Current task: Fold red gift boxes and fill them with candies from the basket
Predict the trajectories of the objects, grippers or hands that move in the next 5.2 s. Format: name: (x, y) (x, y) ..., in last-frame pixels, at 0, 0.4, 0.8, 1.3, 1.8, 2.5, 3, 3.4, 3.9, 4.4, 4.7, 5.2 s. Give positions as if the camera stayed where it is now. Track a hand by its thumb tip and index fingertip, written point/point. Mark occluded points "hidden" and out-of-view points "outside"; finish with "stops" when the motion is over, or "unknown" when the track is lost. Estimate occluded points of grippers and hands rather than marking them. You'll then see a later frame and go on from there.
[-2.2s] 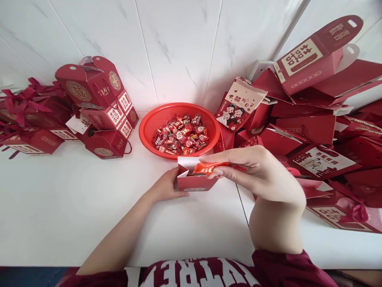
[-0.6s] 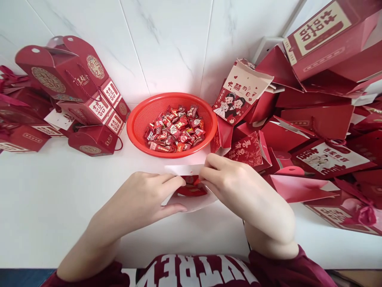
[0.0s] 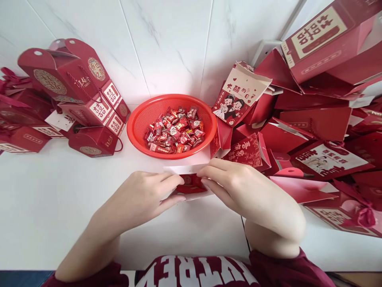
small red gift box with oval picture: (191, 183) (191, 179) (194, 178) (190, 183) (188, 194) (170, 219) (111, 188) (112, 137) (121, 106) (120, 107) (120, 108) (125, 105)
left hand: (181, 196)/(182, 187) (142, 148)/(145, 143) (177, 184)/(179, 157) (176, 170)/(181, 170) (178, 186)/(171, 187) (169, 190)/(165, 197) (98, 181)/(100, 180) (106, 130)/(107, 135) (121, 109)/(114, 107) (119, 108)/(113, 106) (117, 107)/(110, 105) (124, 109)/(118, 106)
right hand: (208, 179)/(201, 181) (212, 183)/(207, 184) (213, 179)/(205, 175) (196, 171)/(183, 168) (202, 173)/(188, 175) (179, 191)/(169, 194) (176, 202)/(165, 197) (183, 204)/(176, 209) stops

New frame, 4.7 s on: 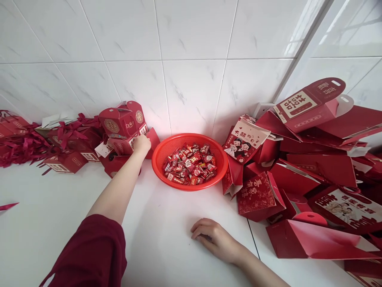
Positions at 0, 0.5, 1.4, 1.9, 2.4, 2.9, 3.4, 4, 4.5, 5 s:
small red gift box with oval picture: (152, 141) (156, 139) (158, 135) stops
red floral gift box: (260, 195) (260, 195) (260, 195) (260, 195) (260, 195) (261, 194) (260, 191) (221, 211) (213, 213) (207, 220)
left hand: (150, 140)/(145, 138) (155, 142)/(150, 139) (158, 143)/(152, 141) (193, 211)/(199, 203) (201, 215)/(209, 209) (203, 221)/(209, 210) (203, 221)/(210, 209) (206, 196)/(207, 201) (206, 204)/(207, 205) (200, 238)/(191, 221)
right hand: (200, 237)/(192, 242) (200, 237)/(192, 242) (200, 238)/(192, 242) (199, 237)/(192, 240) (200, 236)/(195, 238) (279, 176)/(276, 169) (272, 182)/(272, 173) (226, 195)/(226, 195) (223, 220)/(206, 203) (222, 237)/(200, 209)

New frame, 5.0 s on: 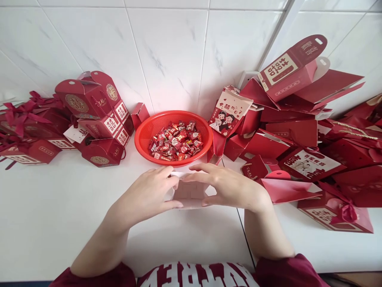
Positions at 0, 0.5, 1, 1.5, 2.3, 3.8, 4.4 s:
red floral gift box: (191, 190) (188, 178) (187, 182) (186, 182) (183, 185) (172, 192) (172, 192)
dark red wrapped candy: hidden hidden hidden hidden (181, 138) (175, 157) (177, 166)
left hand: (184, 205)/(175, 193) (177, 174)/(179, 180) (180, 175)/(188, 169) (181, 183)/(188, 164) (177, 184)/(188, 167) (169, 158)/(172, 153) (169, 160)/(174, 162)
right hand: (203, 200)/(182, 180) (197, 171)/(197, 173) (198, 172)/(190, 172) (199, 167)/(194, 161) (176, 139)/(177, 136) (181, 160)/(182, 157) (183, 159)/(185, 164)

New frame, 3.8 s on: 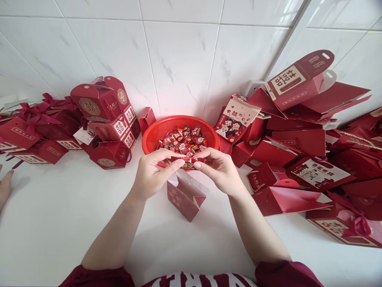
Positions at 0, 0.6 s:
dark red wrapped candy: (188, 161) (190, 170)
left hand: (182, 162)/(185, 157) (183, 164)/(187, 166)

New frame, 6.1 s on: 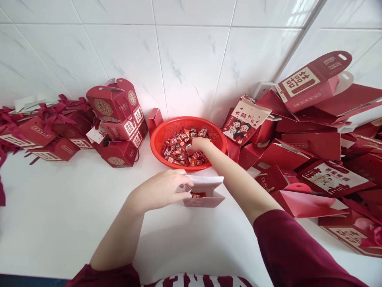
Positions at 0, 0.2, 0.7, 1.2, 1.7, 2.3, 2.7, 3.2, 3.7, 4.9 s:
red floral gift box: (202, 192) (203, 191) (206, 188) (206, 188) (206, 188) (206, 188) (206, 188) (213, 197) (212, 191) (208, 183)
red candy packet with white label: (191, 149) (192, 144) (217, 152) (207, 160) (206, 157) (202, 155) (208, 172) (202, 188) (210, 188) hidden
left hand: (191, 192)/(195, 191) (192, 191)/(196, 193) (196, 169)/(195, 167) (192, 161)/(192, 168) (196, 165)/(196, 168) (191, 164)/(187, 169) (194, 175)/(191, 181) (186, 185)/(182, 190) (203, 189)/(200, 193) (194, 193)/(203, 181)
right hand: (190, 148)/(192, 145) (188, 146)/(191, 143) (208, 162)/(204, 153) (220, 155)/(219, 168) (219, 155)/(217, 168) (222, 157)/(216, 162) (221, 186)/(211, 181) (220, 209)/(203, 181) (215, 185)/(215, 189) (224, 177)/(219, 180)

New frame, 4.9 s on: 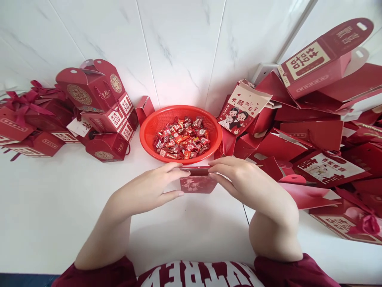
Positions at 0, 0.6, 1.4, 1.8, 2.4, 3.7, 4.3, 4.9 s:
red floral gift box: (198, 180) (189, 187) (191, 194) (192, 193) (191, 186) stops
orange wrapped candy: hidden hidden hidden hidden (179, 139) (207, 231) (202, 159) (195, 151)
left hand: (182, 192)/(192, 178) (186, 175)/(190, 180) (183, 214)/(193, 199) (182, 211)/(194, 197) (181, 193)/(191, 190) (187, 171)/(189, 174) (200, 166)/(199, 168) (193, 150)/(193, 154)
right hand: (214, 173)/(210, 176) (207, 178)/(200, 181) (186, 145)/(185, 139) unknown

